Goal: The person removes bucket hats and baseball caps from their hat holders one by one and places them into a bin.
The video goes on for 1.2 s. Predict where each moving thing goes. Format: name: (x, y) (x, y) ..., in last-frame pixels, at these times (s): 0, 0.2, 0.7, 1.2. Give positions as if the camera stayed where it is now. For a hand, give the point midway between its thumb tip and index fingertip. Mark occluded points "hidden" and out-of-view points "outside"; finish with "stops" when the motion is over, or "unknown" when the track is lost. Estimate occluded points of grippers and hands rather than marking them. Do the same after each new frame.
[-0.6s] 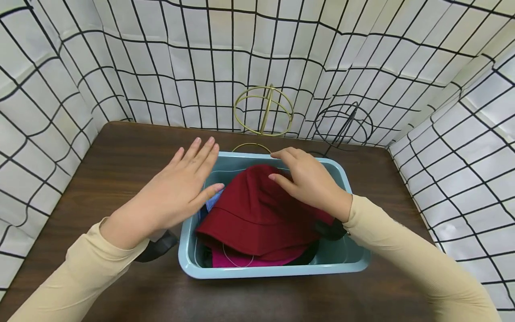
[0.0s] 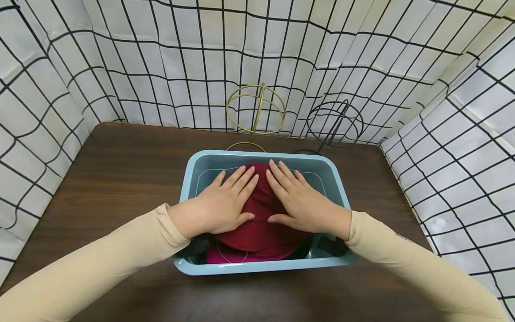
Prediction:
left hand: (245, 196) (247, 201) (246, 206) unknown

